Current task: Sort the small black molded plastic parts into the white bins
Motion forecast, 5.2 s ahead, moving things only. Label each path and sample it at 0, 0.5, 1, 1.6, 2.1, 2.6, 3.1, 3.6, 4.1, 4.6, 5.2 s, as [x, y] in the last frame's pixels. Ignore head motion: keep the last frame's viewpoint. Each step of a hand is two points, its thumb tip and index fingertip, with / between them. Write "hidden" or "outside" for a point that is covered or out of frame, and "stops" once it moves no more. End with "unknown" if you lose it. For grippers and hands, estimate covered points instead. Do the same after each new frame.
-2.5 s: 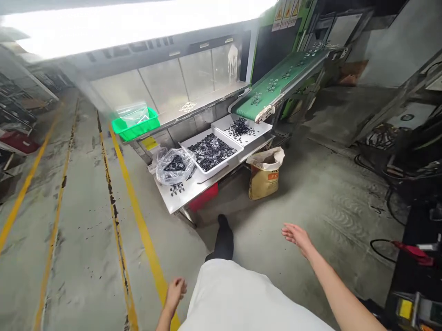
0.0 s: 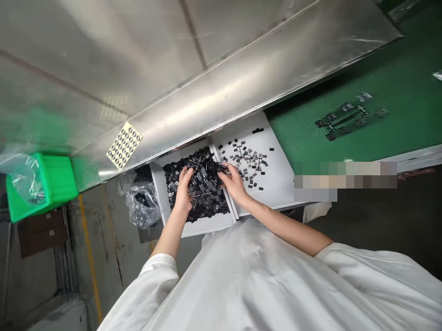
heap of black molded plastic parts: [205, 177] [193, 192] hidden hidden hidden hidden hidden hidden hidden hidden hidden
black plastic runner with attached parts: [243, 153] [243, 153] [243, 153] [243, 153] [243, 153] [243, 153] [243, 153] [243, 153] [234, 152] [232, 154] [239, 156]
left hand: [191, 169]/[189, 166] [190, 197]/[180, 189] [196, 215]/[185, 201] [186, 193]/[183, 183] [190, 188]/[183, 176] [196, 187]/[195, 177] [203, 184]/[202, 174] [211, 187]/[209, 176] [200, 189]/[199, 181] stops
right hand: [219, 172]/[220, 164] [199, 175]/[204, 163] [192, 190]/[186, 182] [204, 188]/[194, 184] [200, 186]/[193, 180] [214, 177]/[207, 174] [213, 186]/[206, 189] [235, 172]/[228, 168] [233, 156]/[235, 143] [235, 154]/[232, 153] [241, 155]/[239, 156]

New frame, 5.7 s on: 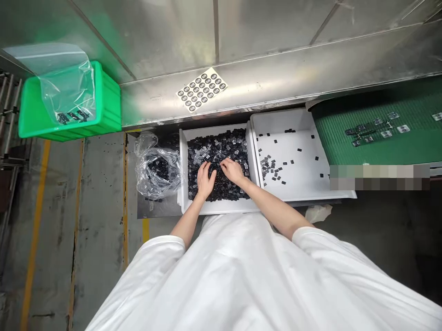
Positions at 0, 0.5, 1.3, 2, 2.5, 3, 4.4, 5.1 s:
large bundle of black plastic runners: hidden hidden hidden [218, 167] hidden hidden [239, 162] [222, 173]
left hand: [214, 171]/[211, 163] [208, 177]/[206, 175] [209, 160]/[214, 161] [211, 162]/[212, 163] [210, 182]/[208, 177] [212, 161]/[206, 150] [203, 165]/[203, 166] [215, 170]/[216, 169]
right hand: [222, 166]/[219, 167] [211, 170]/[209, 167] [210, 167]/[205, 160] [217, 168]/[216, 160] [221, 177]/[216, 169] [225, 156]/[223, 148] [233, 160]/[234, 156] [224, 167]/[225, 164]

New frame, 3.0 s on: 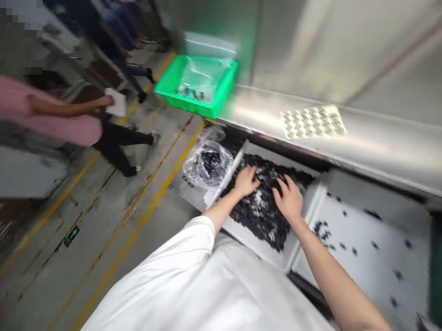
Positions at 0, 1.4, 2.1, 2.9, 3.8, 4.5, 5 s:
large bundle of black plastic runners: hidden [287, 204] [266, 202] [279, 208] hidden hidden [288, 215]
left hand: [260, 183]/[260, 170] [250, 181]/[248, 182] [262, 195]/[261, 194] [251, 186]/[253, 185] [247, 215]/[253, 205] [254, 210]/[264, 195] [269, 199]/[266, 196]
right hand: [278, 189]/[279, 179] [283, 198]/[285, 193] [273, 199]/[274, 196] [280, 205]/[281, 202] [261, 193]/[269, 183] [262, 219]/[259, 202] [290, 212]/[294, 209]

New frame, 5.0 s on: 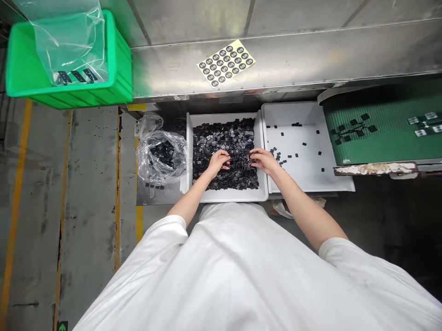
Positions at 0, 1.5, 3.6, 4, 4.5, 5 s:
large bundle of black plastic runners: [250, 161] [244, 173] [302, 217] [302, 207] hidden hidden
left hand: [231, 157]/[228, 157] [243, 164]/[238, 164] [313, 207]/[312, 208] [310, 200]/[305, 202] [317, 200]/[315, 205] [310, 215]/[302, 214]
right hand: [250, 157]/[251, 153] [249, 162]/[247, 164] [315, 213]/[306, 208] [307, 214]/[299, 207] [298, 230]/[293, 228] unknown

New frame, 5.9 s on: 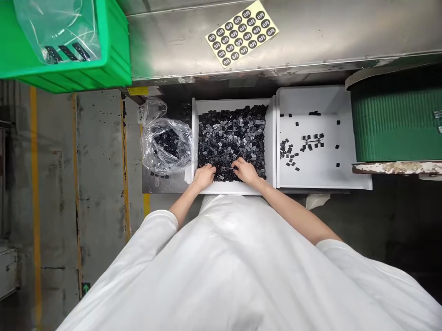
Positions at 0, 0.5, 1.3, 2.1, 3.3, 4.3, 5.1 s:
small bundle of black plastic runners: hidden hidden hidden [258, 158] [248, 166] [258, 156] [246, 168]
left hand: [212, 175]/[215, 175] [222, 149]/[223, 136] [236, 137]/[240, 128] [228, 135]/[225, 151] [246, 152]/[249, 157] [234, 157]/[229, 163] [232, 157]/[231, 159]
right hand: [236, 170]/[232, 168] [238, 152]/[239, 139] [236, 177]/[232, 167] [252, 159]/[252, 155] [252, 152]/[250, 153] [254, 152]/[256, 156] [243, 171]/[242, 171]

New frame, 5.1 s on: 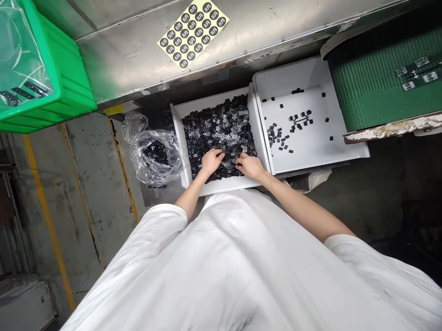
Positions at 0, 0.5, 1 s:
small bundle of black plastic runners: [240, 162] [273, 158] [320, 181]
black plastic runner piece: [222, 155] [243, 156] [289, 172]
left hand: [224, 154]/[224, 156] [249, 153]/[249, 154] [302, 168]/[294, 169]
right hand: [238, 166]/[236, 165] [276, 145]/[271, 150] [330, 168]/[318, 173]

